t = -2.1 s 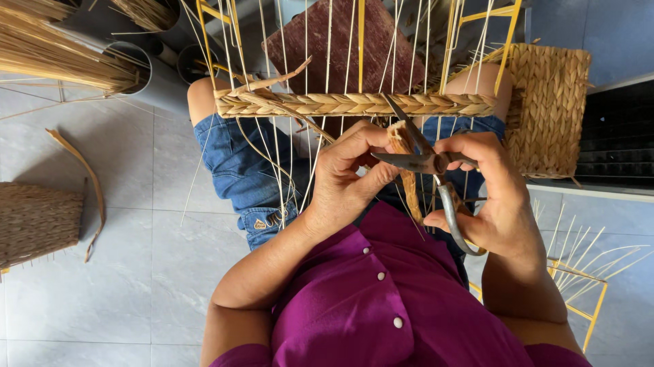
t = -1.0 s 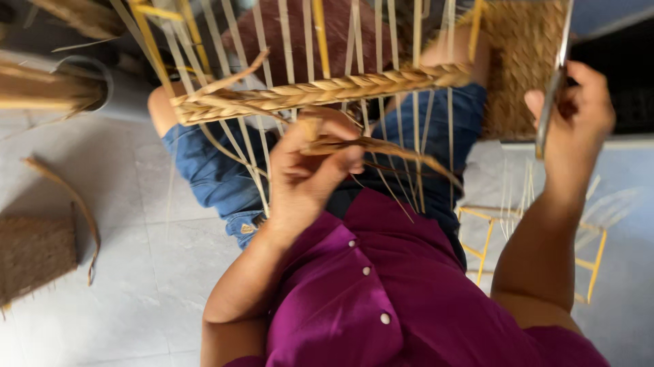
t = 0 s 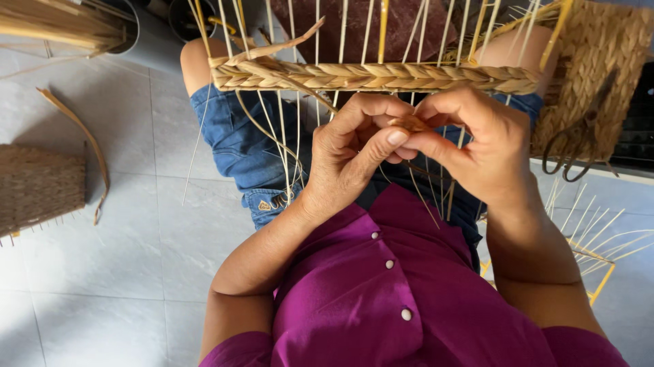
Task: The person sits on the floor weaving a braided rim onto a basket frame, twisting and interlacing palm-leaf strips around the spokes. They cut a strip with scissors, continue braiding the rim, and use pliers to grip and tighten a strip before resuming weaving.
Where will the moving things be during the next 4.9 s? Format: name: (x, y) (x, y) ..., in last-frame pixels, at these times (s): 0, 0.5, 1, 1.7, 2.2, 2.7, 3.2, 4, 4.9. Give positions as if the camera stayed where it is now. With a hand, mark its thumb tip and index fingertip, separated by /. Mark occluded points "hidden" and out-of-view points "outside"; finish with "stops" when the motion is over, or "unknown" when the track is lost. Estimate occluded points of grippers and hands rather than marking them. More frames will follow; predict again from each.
yellow wire basket frame with braided rim: (378, 77) (375, 78) (360, 82) (382, 82) (383, 82) (392, 81) (367, 83) (380, 80) (396, 82)
long dried palm-leaf strip: (409, 124) (395, 81) (291, 57) (261, 63) (266, 62) (275, 74) (301, 20) (341, 5) (305, 60)
left hand: (404, 132)/(404, 113) (285, 147)/(277, 151) (253, 60)/(247, 46) (257, 76)/(245, 74) (259, 57)/(248, 50) (262, 52)/(263, 49) (276, 51)/(272, 50) (275, 57)/(274, 47) (296, 47)/(292, 58)
right hand: (405, 132)/(427, 106) (396, 86)/(398, 78) (301, 53)/(301, 47) (269, 68)/(265, 51) (268, 60)/(276, 53) (286, 73)/(292, 72) (312, 53)/(304, 38) unknown

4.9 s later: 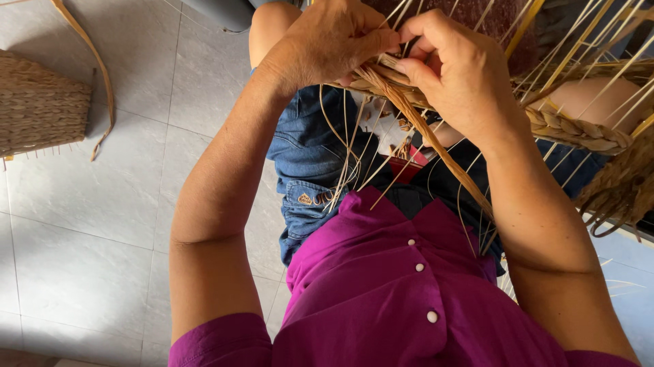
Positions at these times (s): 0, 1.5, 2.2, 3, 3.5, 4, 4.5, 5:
yellow wire basket frame with braided rim: (485, 107) (473, 106) (483, 106) (470, 105) (480, 104) stops
long dried palm-leaf strip: (396, 59) (458, 90) (456, 76) (468, 99) (432, 84) (425, 81) (450, 70) (491, 39)
left hand: (391, 41)/(379, 51) (393, 55)/(393, 46) (401, 53)/(393, 51) unknown
right hand: (402, 66)/(409, 48) (430, 24)/(422, 1) (619, 63)/(563, 53) (485, 109)/(496, 110) (428, 107)/(442, 100) (426, 91)/(440, 74) (479, 71)/(478, 63) (461, 59)/(451, 31)

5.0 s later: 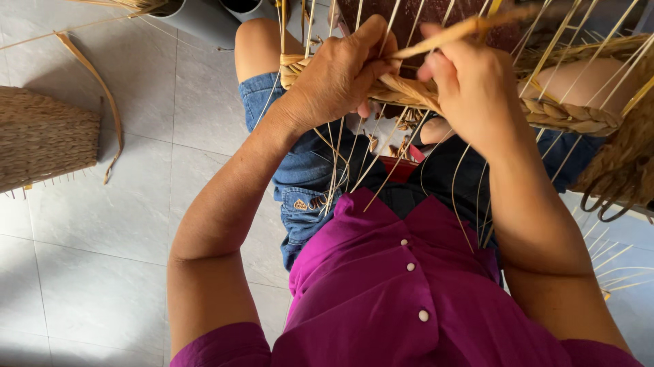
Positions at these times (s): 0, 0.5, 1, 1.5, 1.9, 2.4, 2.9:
long dried palm-leaf strip: (455, 33) (460, 40) (438, 68) (408, 72) (429, 91) (450, 93) (458, 92)
left hand: (394, 62)/(384, 57) (388, 63)/(386, 59) (393, 58)/(391, 60) (403, 56)/(402, 58) (376, 61)/(385, 33) (314, 63)/(320, 56) (379, 109)/(389, 96)
right hand: (427, 55)/(414, 29) (438, 19)/(439, 13) (547, 56)/(516, 48) (405, 68)/(420, 67) (450, 96)/(463, 100) unknown

